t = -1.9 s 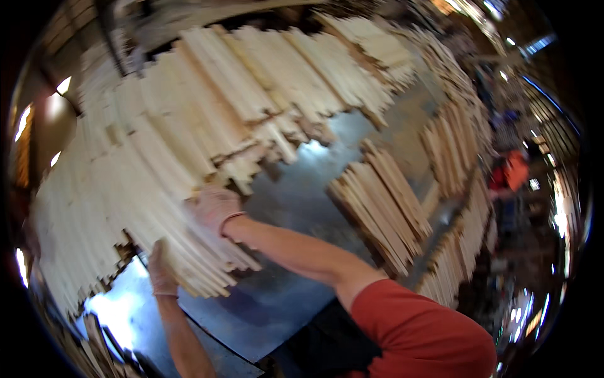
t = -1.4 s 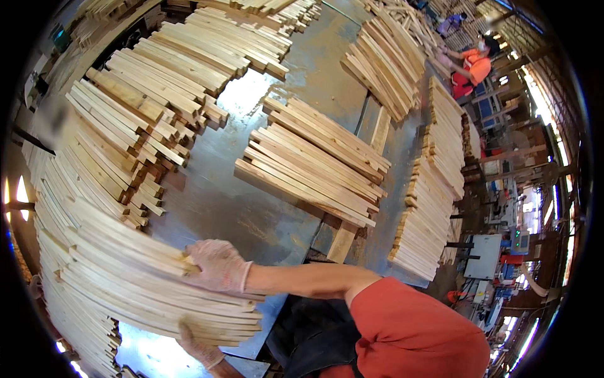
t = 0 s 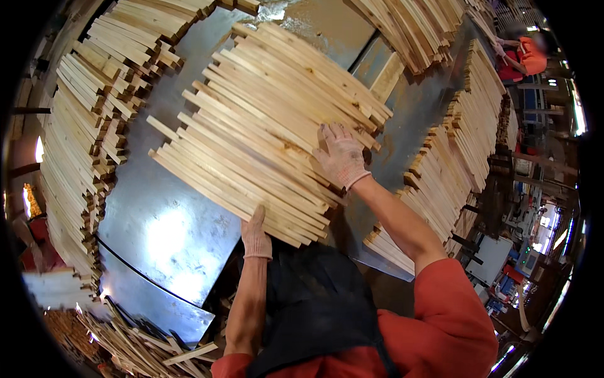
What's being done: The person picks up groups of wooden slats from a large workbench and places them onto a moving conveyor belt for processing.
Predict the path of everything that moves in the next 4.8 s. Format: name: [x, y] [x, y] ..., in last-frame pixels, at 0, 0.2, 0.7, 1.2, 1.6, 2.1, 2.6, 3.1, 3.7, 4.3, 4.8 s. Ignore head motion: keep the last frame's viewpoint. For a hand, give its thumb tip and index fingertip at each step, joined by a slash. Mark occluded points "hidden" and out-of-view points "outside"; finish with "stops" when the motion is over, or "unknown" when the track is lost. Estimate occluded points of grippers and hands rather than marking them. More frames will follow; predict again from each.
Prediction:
bundle of pale wooden slats: [250, 175] [253, 168] [249, 161] [245, 136] stops
bundle of knotty wooden slats: hidden [72, 169] [72, 169] [72, 169] [72, 169] [70, 179] [68, 177] [69, 178] [69, 179] [107, 220] [114, 222]
left hand: [262, 207]/[251, 198] [269, 192]/[259, 186] [278, 187]/[275, 214] [188, 229]/[193, 237] [104, 237]/[103, 245] [102, 241]/[97, 245] [112, 252]/[104, 254] [103, 247]/[95, 249] [95, 246]/[92, 246] [134, 280]/[137, 274] [116, 261]/[120, 254]
right hand: [318, 150]/[327, 126] [319, 140]/[330, 115] [324, 138]/[333, 112] [189, 193]/[187, 167] [116, 176]/[110, 147] [116, 167]/[108, 140] [125, 179]/[112, 161] [120, 176]/[107, 152] [109, 174]/[97, 153] [170, 216]/[181, 197] [130, 187]/[139, 179]

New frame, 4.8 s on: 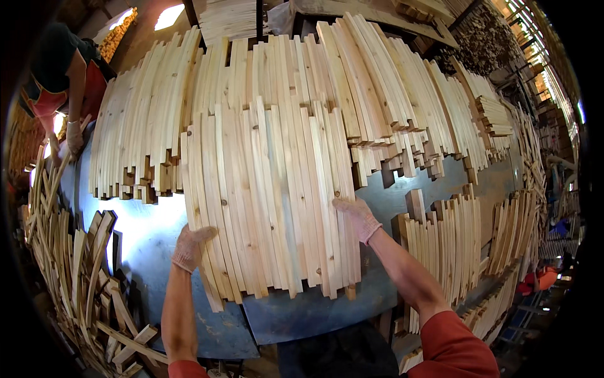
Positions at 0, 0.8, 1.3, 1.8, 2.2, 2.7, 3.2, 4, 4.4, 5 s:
bundle of knotty wooden slats: [269, 200] [269, 264] [214, 367] outside outside outside outside outside hidden hidden
left hand: [213, 228]/[214, 220] outside/[227, 358] outside outside outside outside unknown
right hand: [333, 202]/[334, 201] [370, 273]/[367, 267] outside outside outside outside outside unknown

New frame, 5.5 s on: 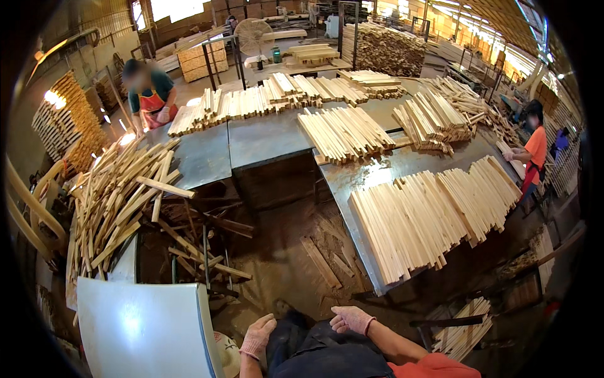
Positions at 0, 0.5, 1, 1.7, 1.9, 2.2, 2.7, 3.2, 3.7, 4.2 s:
bundle of uneven wooden slats: [245, 102] [245, 102] [245, 102] [245, 102] [245, 102] [241, 103] [241, 106] [240, 123] [240, 131] [243, 147]
left hand: [272, 321]/[272, 318] [245, 230]/[246, 230] [236, 198]/[237, 204] [227, 135]/[218, 138] [224, 128]/[215, 132] [220, 129]/[216, 133] [219, 133]/[216, 137] [219, 163]/[215, 167] [217, 144]/[209, 147] [223, 169]/[212, 166]
right hand: [333, 307]/[332, 315] [300, 228]/[305, 231] [274, 190]/[275, 199] [261, 122]/[268, 126] [261, 118]/[267, 123] [261, 120]/[268, 124] [263, 124]/[268, 128] [268, 150]/[275, 156] [266, 131]/[274, 127] [274, 151]/[282, 149]

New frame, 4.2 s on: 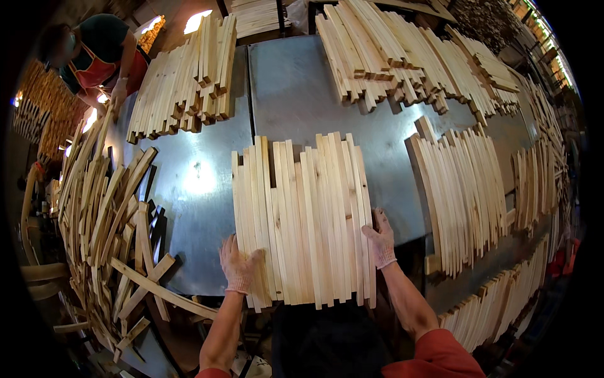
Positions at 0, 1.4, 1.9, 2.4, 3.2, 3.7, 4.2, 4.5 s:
bundle of uneven wooden slats: [302, 222] outside outside outside outside stops
left hand: [257, 251]/[233, 235] outside outside outside outside outside outside outside
right hand: [364, 226]/[374, 208] [241, 350]/[222, 323] outside outside outside outside outside outside

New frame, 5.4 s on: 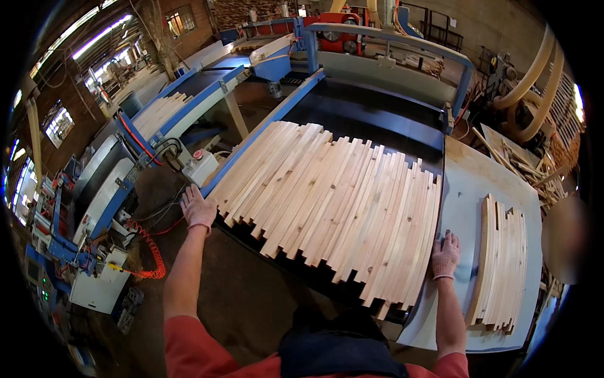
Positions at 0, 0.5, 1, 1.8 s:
left hand: [213, 200]/[193, 184] [194, 183]/[183, 165] [242, 222]/[243, 213] [339, 286]/[348, 279]
right hand: [438, 243]/[450, 233] [435, 243]/[449, 233] [430, 245]/[446, 236] [416, 274]/[430, 262]

